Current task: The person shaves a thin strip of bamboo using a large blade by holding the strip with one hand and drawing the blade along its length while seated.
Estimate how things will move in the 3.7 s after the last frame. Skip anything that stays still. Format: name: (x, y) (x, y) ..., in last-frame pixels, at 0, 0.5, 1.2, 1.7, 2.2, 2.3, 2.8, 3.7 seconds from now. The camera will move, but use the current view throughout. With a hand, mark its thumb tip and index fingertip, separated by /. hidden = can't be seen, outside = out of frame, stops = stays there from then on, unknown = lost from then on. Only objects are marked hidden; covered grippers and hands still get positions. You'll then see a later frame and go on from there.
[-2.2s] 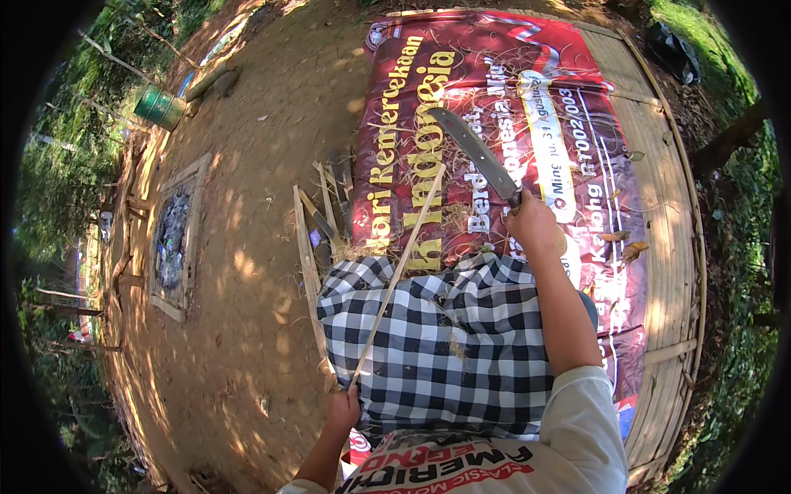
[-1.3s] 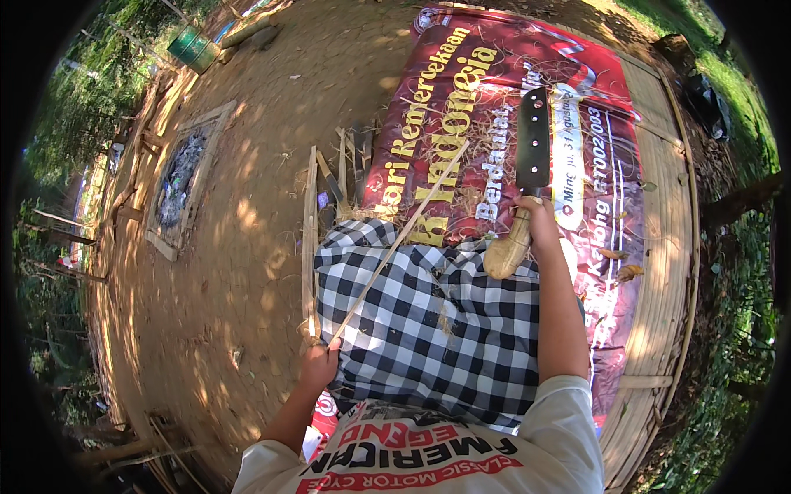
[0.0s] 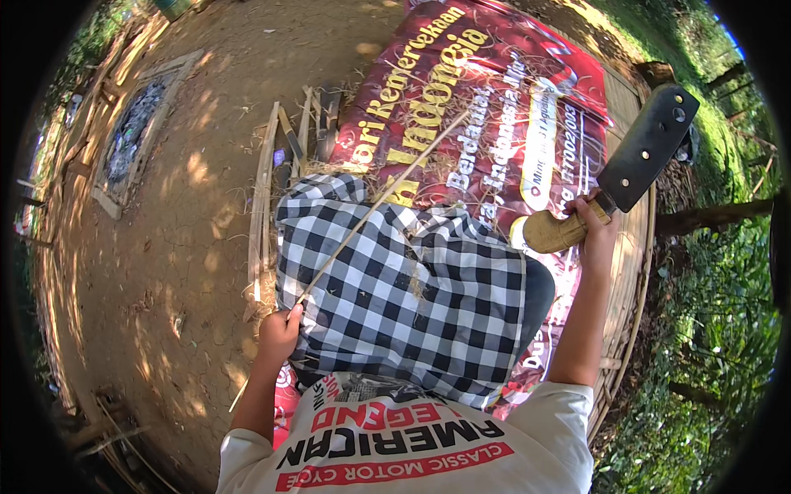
large knife with wooden handle: (622, 183) (570, 272) (537, 263) (521, 250) (509, 245) (513, 245) (588, 241) (579, 276)
thin bamboo strip: (360, 226) (364, 253) (352, 200) (328, 192) (317, 189) (321, 188) (325, 178) (377, 194)
left hand: (299, 308)/(294, 324) (302, 304)/(294, 316) (295, 296)/(286, 307) (290, 289)/(289, 300) (295, 287)/(290, 299) (301, 287)/(292, 297) (306, 296)/(299, 295) (327, 323)/(312, 329)
right hand: (578, 202)/(586, 195) (538, 293)/(541, 285) (508, 293)/(522, 293) (510, 284)/(527, 281) (511, 282)/(525, 279) (513, 280)/(528, 277) (570, 283)/(581, 279) (562, 305)/(567, 302)

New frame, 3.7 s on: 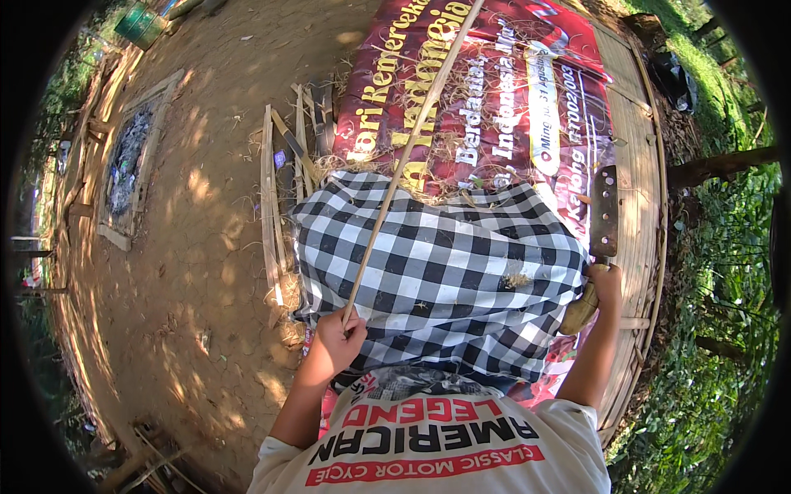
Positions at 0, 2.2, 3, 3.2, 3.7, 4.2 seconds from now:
large knife with wooden handle: (603, 237) (411, 187) (441, 197) (430, 202) (455, 182) (490, 186)
thin bamboo strip: (395, 180) (380, 204) (382, 269) (386, 260) (392, 241) (391, 241)
left hand: (363, 321)/(349, 330) (330, 301)/(327, 307) (344, 314)/(336, 317) (343, 314)/(336, 317) (344, 315)/(330, 318) (348, 323)/(333, 320)
right hand: (590, 268)/(595, 265) (467, 242)/(474, 223) (445, 251)/(450, 243) (447, 257)/(451, 250) (455, 243)/(457, 233) (488, 247)/(494, 240)

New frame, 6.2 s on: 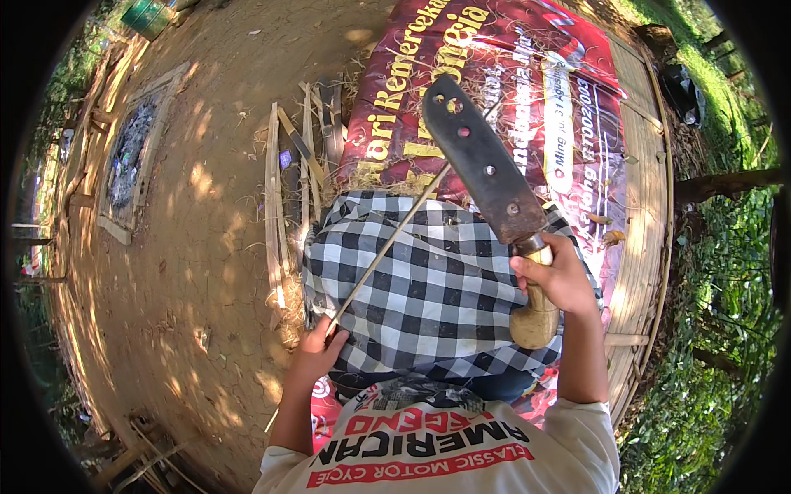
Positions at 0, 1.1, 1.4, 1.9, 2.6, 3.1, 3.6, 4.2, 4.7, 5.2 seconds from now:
large knife with wooden handle: (504, 198) (482, 201) (491, 188) (475, 198) (479, 193) (515, 183) (476, 211) (432, 260) (396, 284) (523, 215)
thin bamboo strip: (393, 238) (375, 262) (403, 254) (400, 271) (411, 281) (424, 266) (414, 265) (433, 239) (431, 236) (445, 209)
left hand: (345, 333)/(334, 328) (296, 365)/(291, 362) (336, 328)/(336, 328) (338, 330)/(327, 345) (338, 332)/(325, 350) (335, 332)/(323, 352) (334, 329)/(322, 351) (334, 327)/(320, 348) (336, 324)/(321, 347) (366, 313)/(352, 334)
right hand: (511, 261)/(517, 260) (496, 274)/(499, 258) (495, 251)/(500, 242) (477, 246)/(483, 244) (487, 249)/(489, 245) (503, 242)/(507, 237) (486, 273)/(490, 267) (466, 309)/(472, 300) (432, 318)/(442, 310) (489, 273)/(497, 269)

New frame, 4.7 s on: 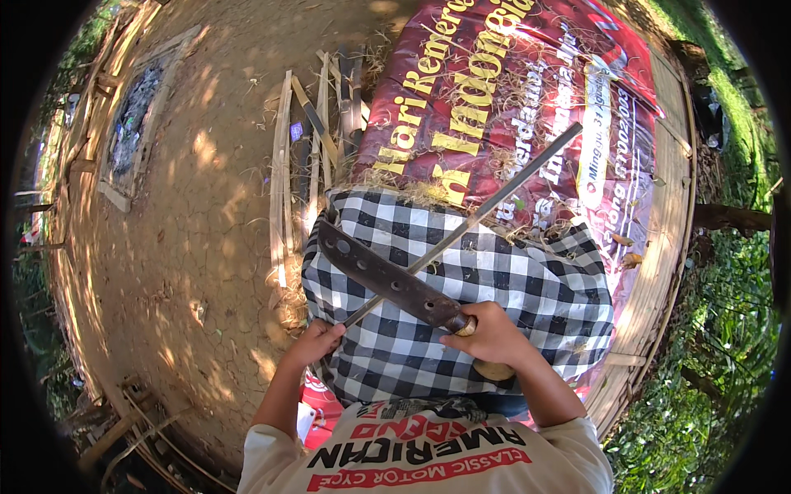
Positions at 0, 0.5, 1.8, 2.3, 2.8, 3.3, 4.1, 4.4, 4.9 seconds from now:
large knife with wooden handle: (414, 294) (561, 243) (656, 300) (672, 298) (599, 237) (537, 217) (546, 202) (530, 214) (527, 205)
thin bamboo strip: (451, 238) (476, 221) (547, 325) (552, 327) (486, 200) stops
left hand: (343, 325)/(326, 347) (380, 325)/(362, 344) (362, 389)/(348, 368) (362, 389)/(352, 387) (339, 335)/(331, 342) (341, 328)/(332, 335) stops
right hand: (449, 335)/(459, 326) (516, 298)/(525, 295) (606, 303)/(618, 302) (628, 297)/(639, 293) (570, 304)/(578, 300) (521, 276)/(527, 268) (532, 263)/(534, 258) (533, 277)/(537, 270) (526, 273)/(528, 263)

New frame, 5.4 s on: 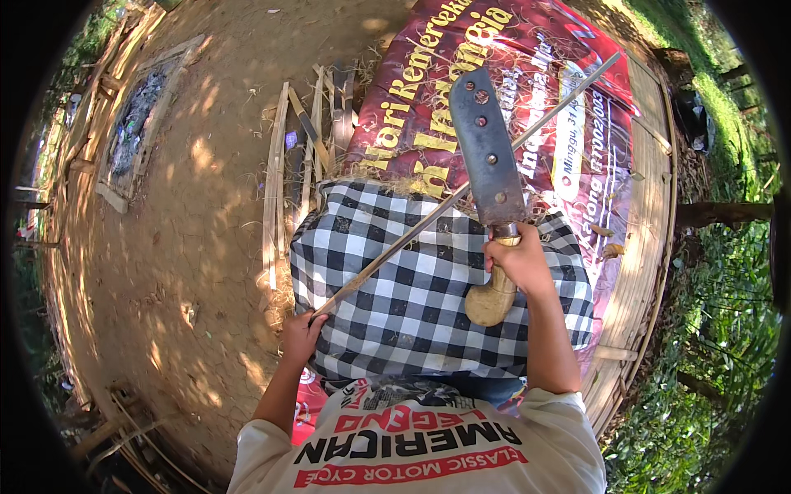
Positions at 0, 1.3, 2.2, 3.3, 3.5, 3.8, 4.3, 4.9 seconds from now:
large knife with wooden handle: (496, 185) (396, 253) (491, 187) (433, 211) (370, 267) (487, 185) (421, 227) (408, 214)
thin bamboo strip: (460, 194) (457, 180) (462, 189) (462, 189) (452, 189) (453, 188) (444, 184) (446, 183)
right hand: (487, 247)/(490, 241) (431, 302)/(435, 294) (492, 241)/(499, 243) (446, 271)/(452, 269) (412, 305)/(417, 291) (491, 246)/(495, 242) (449, 275)/(455, 270) (435, 266)/(442, 258)

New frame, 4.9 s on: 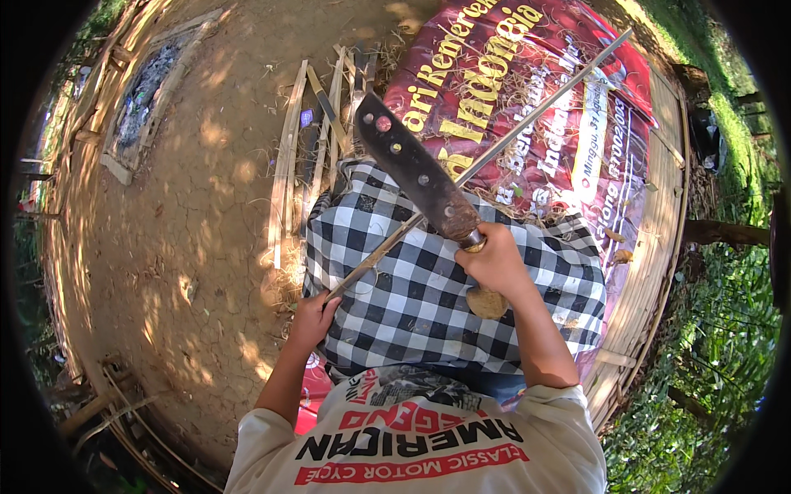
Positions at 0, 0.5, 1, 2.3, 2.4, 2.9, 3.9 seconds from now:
large knife with wooden handle: (436, 198) (439, 208) (443, 208) (428, 222) (434, 217) (401, 259) (484, 213)
thin bamboo strip: (472, 172) (474, 172) (463, 164) (453, 163) (450, 166) (454, 169) (474, 158)
right hand: (460, 253)/(467, 246) (451, 268)/(457, 263) (455, 264)/(459, 260) (444, 285)/(448, 277) (443, 283)/(447, 275) (440, 306)/(442, 297) (481, 280)/(489, 277)

